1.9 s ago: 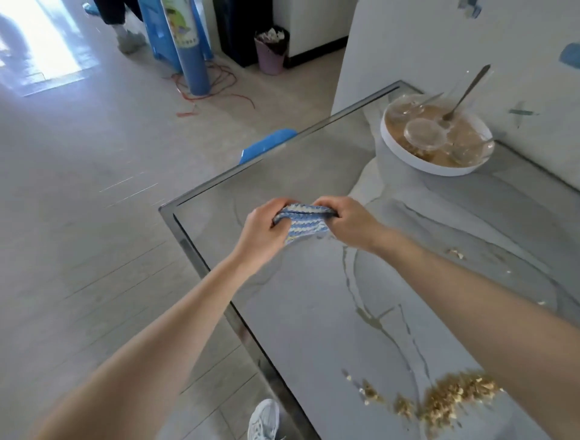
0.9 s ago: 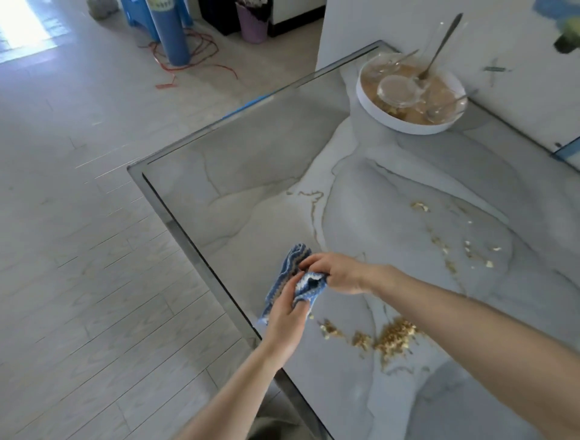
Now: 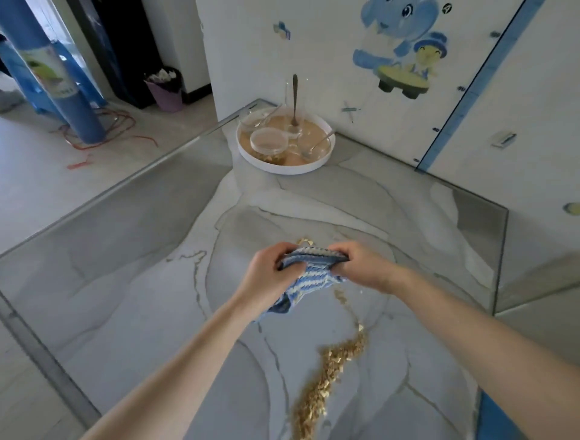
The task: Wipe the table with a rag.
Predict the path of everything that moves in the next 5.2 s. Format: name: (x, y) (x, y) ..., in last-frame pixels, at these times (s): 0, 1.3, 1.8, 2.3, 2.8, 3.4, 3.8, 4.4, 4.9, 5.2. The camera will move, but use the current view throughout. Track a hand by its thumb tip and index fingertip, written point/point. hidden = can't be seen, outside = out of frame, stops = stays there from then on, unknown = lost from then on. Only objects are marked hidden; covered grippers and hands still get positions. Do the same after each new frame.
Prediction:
blue and white striped rag: (306, 275) (343, 302) (357, 246) (332, 205) (367, 258) (343, 352) (328, 409) (401, 394) (354, 435) outside
pile of golden crumbs: (326, 379) (326, 379) (326, 379) (326, 379) (326, 379) (311, 388) outside outside outside outside
left hand: (300, 268)/(309, 259) (331, 295)/(343, 282) (344, 230)/(356, 225) (321, 198)/(329, 194) (357, 252)/(362, 249) (334, 346)/(339, 343) (318, 406)/(331, 405) (294, 397)/(297, 375) (307, 411)/(314, 383) (323, 427)/(338, 394)
right hand: (334, 270)/(329, 272) (362, 307)/(343, 304) (371, 238)/(374, 240) (346, 205)/(339, 203) (387, 270)/(377, 265) (366, 360)/(350, 347) (338, 426)/(334, 411) (405, 401)/(413, 398) (356, 428)/(358, 439) (352, 432)/outside

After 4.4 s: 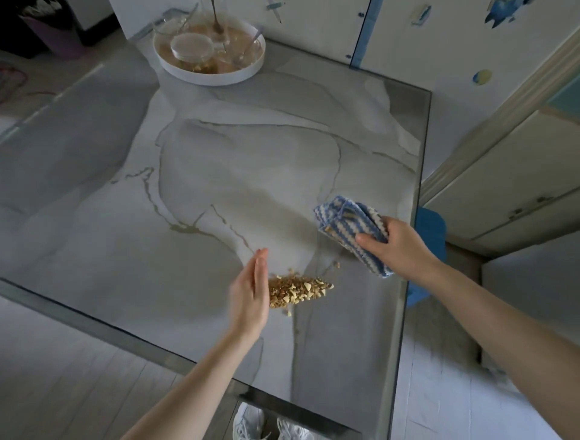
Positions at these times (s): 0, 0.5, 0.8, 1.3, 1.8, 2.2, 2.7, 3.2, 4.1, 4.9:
blue and white striped rag: (352, 231) (321, 278) (317, 284) (335, 295) (446, 328) (460, 357) (387, 344) (373, 338) (353, 324) (353, 334)
pile of golden crumbs: (296, 290) (302, 294) (304, 292) (309, 290) (400, 313) (409, 345) (354, 342) (344, 348) stops
left hand: (264, 257)/(265, 247) (278, 266)/(282, 253) (292, 267)/(304, 253) (288, 264)/(321, 260) (387, 293)/(426, 286) (410, 330)/(438, 325) (358, 321)/(363, 314) (358, 311)/(357, 303) (360, 318)/(358, 313) (354, 326)/(359, 326)
right hand: (354, 233)/(361, 233) (321, 271)/(325, 281) (318, 274)/(310, 287) (334, 277)/(324, 285) (442, 306)/(433, 316) (454, 341)/(446, 350) (389, 333)/(381, 336) (369, 334)/(373, 338) (358, 340)/(352, 333) (364, 325)/(369, 309)

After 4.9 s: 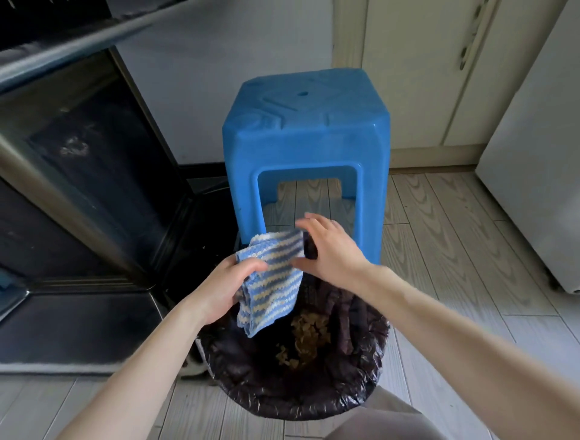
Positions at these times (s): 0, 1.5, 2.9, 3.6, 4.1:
blue and white striped rag: (271, 279) (301, 304) (284, 311) (310, 287) (280, 282)
left hand: (267, 263)/(277, 259) (262, 285)/(268, 282) (236, 257)/(276, 253) (310, 290)/(295, 239) (273, 269)/(274, 253)
right hand: (293, 259)/(295, 229) (310, 276)/(304, 252) (278, 292)/(269, 280) (301, 278)/(290, 270) (310, 283)/(298, 272)

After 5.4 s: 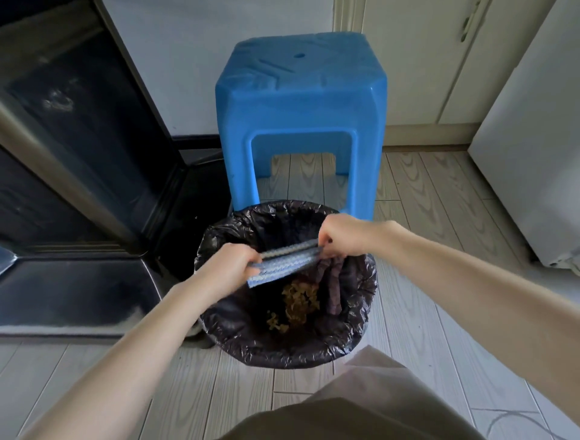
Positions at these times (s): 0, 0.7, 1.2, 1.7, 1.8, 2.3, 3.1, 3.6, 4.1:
blue and white striped rag: (285, 261) (316, 214) hidden hidden hidden hidden hidden hidden hidden
left hand: (259, 261)/(260, 252) (267, 206)/(272, 191) unknown
right hand: (321, 247)/(328, 253) (353, 179)/(349, 177) outside unknown

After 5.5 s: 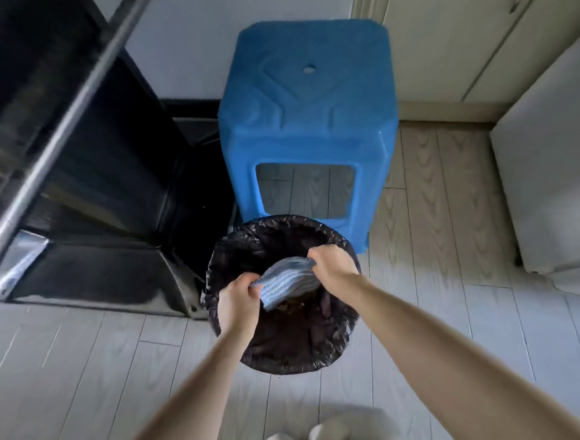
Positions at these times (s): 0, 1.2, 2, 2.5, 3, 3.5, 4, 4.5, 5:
blue and white striped rag: (287, 279) (468, 43) hidden hidden outside outside hidden hidden outside
right hand: (322, 267)/(318, 273) (554, 35)/outside unknown

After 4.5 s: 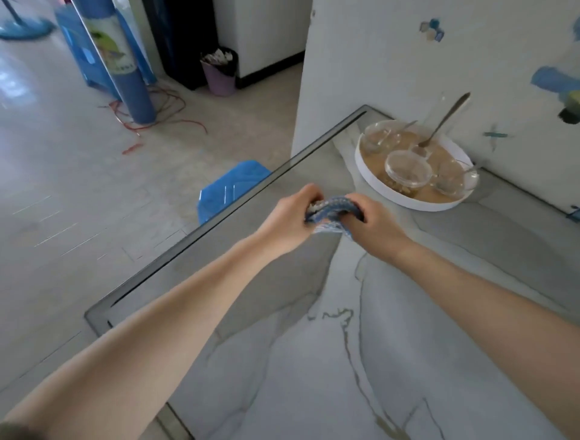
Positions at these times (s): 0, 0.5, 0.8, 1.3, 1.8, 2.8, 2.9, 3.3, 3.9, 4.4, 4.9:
blue and white striped rag: (332, 215) (252, 239) (255, 266) (409, 435) (396, 392) outside outside (492, 290) (506, 281) outside outside
left hand: (322, 217)/(321, 208) (241, 255)/(255, 236) (246, 285)/(261, 268) outside (419, 385)/(409, 402) outside outside (482, 297)/(484, 274) (518, 296)/(523, 275) outside outside
right hand: (337, 210)/(332, 210) (262, 252)/(249, 239) (269, 282)/(250, 272) outside/(400, 438) (414, 381)/(413, 390) outside outside (514, 292)/(499, 294) (539, 306)/(513, 280) outside outside

